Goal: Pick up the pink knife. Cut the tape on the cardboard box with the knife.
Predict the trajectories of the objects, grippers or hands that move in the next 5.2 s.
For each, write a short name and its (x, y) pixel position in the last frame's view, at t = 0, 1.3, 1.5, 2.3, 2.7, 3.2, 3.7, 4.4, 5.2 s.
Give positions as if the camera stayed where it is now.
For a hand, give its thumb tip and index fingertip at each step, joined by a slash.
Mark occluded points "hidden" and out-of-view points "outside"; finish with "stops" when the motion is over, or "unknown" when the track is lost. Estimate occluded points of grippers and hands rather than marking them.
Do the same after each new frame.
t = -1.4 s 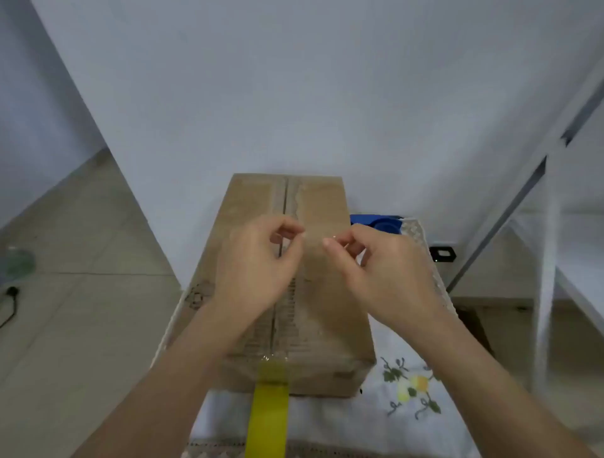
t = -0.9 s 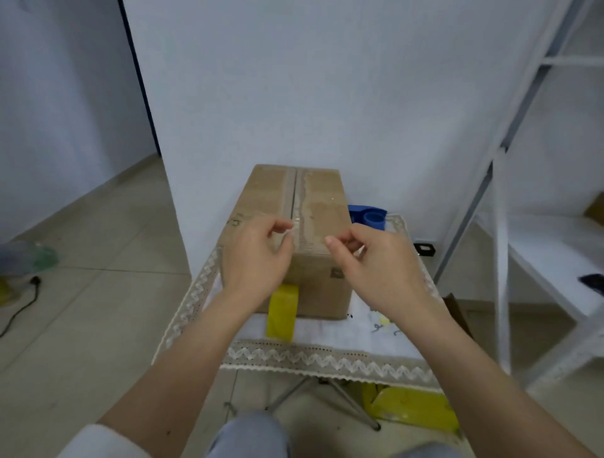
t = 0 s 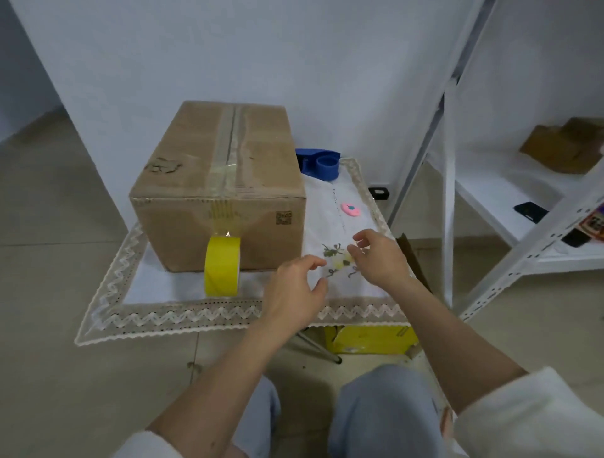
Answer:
small pink knife: (350, 209) (341, 205) (336, 208) (288, 231) (260, 233) (249, 231) (221, 230) (207, 233) (205, 234)
left hand: (325, 275)/(327, 257) (331, 255)/(337, 247) (325, 249)/(331, 242) (205, 230)/(198, 237) (219, 239)/(234, 248) (219, 236)/(222, 249) (217, 246)/(217, 261) stops
right hand: (349, 242)/(355, 235) (338, 204)/(337, 200) (333, 203)/(333, 198) (294, 233)/(282, 220) (260, 231)/(252, 225) (240, 229)/(241, 226) (218, 228)/(229, 226) (204, 226)/(215, 225) (202, 223)/(208, 220)

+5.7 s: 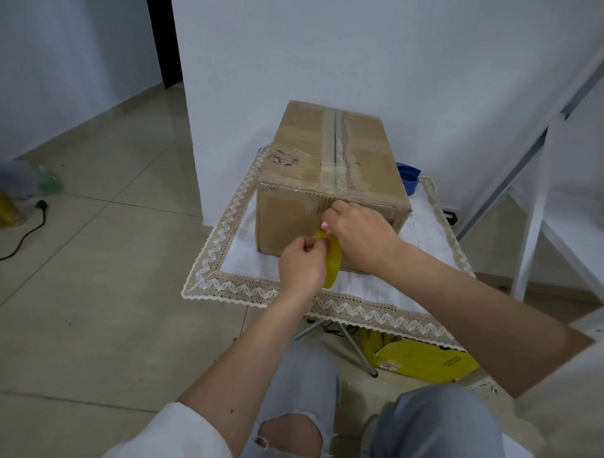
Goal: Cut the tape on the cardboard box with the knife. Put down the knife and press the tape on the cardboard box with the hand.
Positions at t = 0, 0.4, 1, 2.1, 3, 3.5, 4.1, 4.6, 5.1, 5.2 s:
small pink knife: (326, 226) (337, 228) (339, 224) (328, 226) (361, 243) (432, 270) (450, 272) (440, 280) stops
yellow tape roll: (329, 259) (329, 259) (329, 258) (327, 259) (332, 274) (399, 284) (418, 259) stops
left hand: (323, 235)/(322, 251) (325, 236)/(325, 251) (324, 235)/(324, 250) (321, 236)/(320, 251) (335, 253)/(331, 269) (407, 282)/(402, 288) (427, 271)/(427, 264) (419, 273)/(421, 261) (412, 278)/(425, 256) (419, 277)/(429, 257)
right hand: (324, 215)/(325, 213) (335, 219)/(337, 217) (341, 226)/(346, 227) (326, 214)/(329, 215) (360, 241)/(354, 233) (433, 271)/(426, 260) (453, 272)/(457, 268) (442, 279)/(447, 277) (448, 277)/(451, 278) (451, 276)/(457, 275)

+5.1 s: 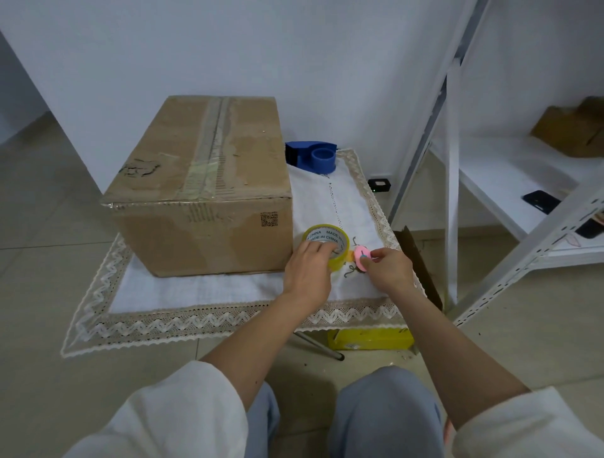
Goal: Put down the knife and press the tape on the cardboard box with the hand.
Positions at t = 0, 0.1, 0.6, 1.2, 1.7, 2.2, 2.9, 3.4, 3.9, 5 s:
left hand: (325, 266)/(335, 239) (329, 264)/(336, 240) (258, 249)/(267, 238) (175, 199)/(186, 178) (192, 210)/(196, 188) (195, 213)/(195, 188) (191, 219)/(192, 187) (189, 221)/(192, 189) (182, 218)/(193, 188) (204, 240)/(193, 189)
right hand: (365, 254)/(371, 253) (367, 252)/(377, 249) (284, 246)/(281, 247) (211, 205)/(209, 184) (208, 216)/(205, 186) (207, 215)/(208, 187) (203, 227)/(208, 188) (205, 234)/(210, 190) (182, 228)/(206, 193) (210, 238)/(208, 190)

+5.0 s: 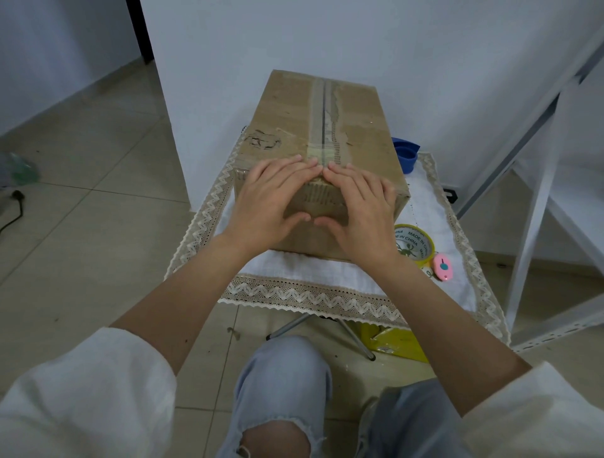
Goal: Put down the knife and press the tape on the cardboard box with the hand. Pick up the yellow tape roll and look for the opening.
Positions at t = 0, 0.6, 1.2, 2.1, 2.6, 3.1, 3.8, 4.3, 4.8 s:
yellow tape roll: (412, 246) (412, 246) (412, 246) (412, 246) (412, 246) (408, 247) (442, 228) (436, 223) (434, 223)
left hand: (312, 217)/(315, 165) (303, 228)/(311, 172) (298, 256)/(300, 204) (304, 266)/(308, 221) (415, 276)/(420, 246) (432, 265)/(428, 250) (452, 248)/(450, 237) (448, 243)/(449, 230) (447, 246)/(444, 238)
right hand: (316, 216)/(328, 169) (330, 234)/(330, 193) (327, 268)/(331, 226) (353, 263)/(363, 229) (457, 264)/(452, 259) (449, 248)/(449, 244) (477, 220)/(445, 225) (457, 229)/(444, 218) (453, 235)/(443, 220)

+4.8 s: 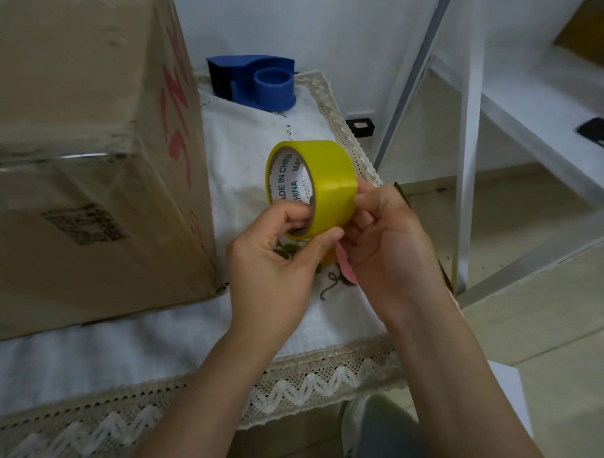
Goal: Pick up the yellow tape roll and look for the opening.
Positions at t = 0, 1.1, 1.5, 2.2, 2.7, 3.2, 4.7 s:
yellow tape roll: (311, 190) (311, 196) (311, 193) (311, 190) (291, 181) (291, 180) (302, 195)
left hand: (340, 230)/(326, 219) (347, 230)/(327, 226) (344, 228)/(326, 223) (337, 232)/(323, 221) (327, 212)/(315, 193) (325, 212)/(315, 195) (331, 217)/(327, 196)
right hand: (348, 204)/(320, 181) (343, 207)/(325, 188) (339, 218)/(319, 185) (335, 229)/(317, 174) (337, 192)/(339, 166) (345, 185)/(344, 184) (341, 183)/(338, 181)

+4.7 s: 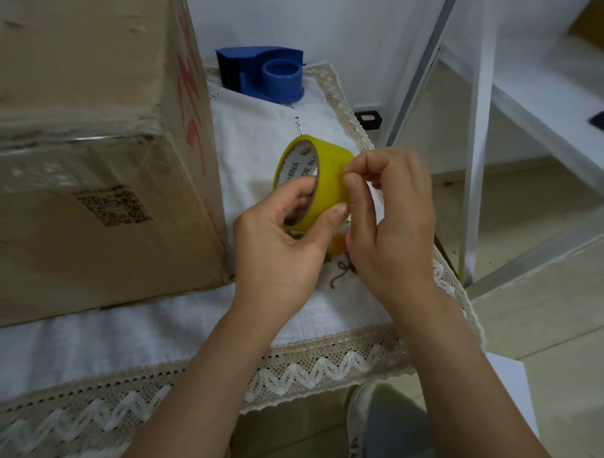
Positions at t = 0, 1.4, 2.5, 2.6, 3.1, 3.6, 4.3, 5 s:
yellow tape roll: (314, 184) (315, 181) (309, 190) (319, 194) (326, 202) (313, 194) (315, 207) (318, 218)
left hand: (343, 206)/(339, 185) (345, 198)/(339, 183) (346, 189)/(330, 203) (344, 190)/(332, 201) (335, 190)/(335, 191) (327, 179)/(324, 201) (326, 176)/(321, 160) (314, 163)/(320, 154)
right hand: (354, 172)/(350, 170) (355, 171)/(353, 173) (364, 165)/(362, 168) (365, 164)/(361, 165) (358, 165)/(356, 155) (357, 159)/(354, 152) (346, 162)/(335, 157) (325, 169)/(348, 113)

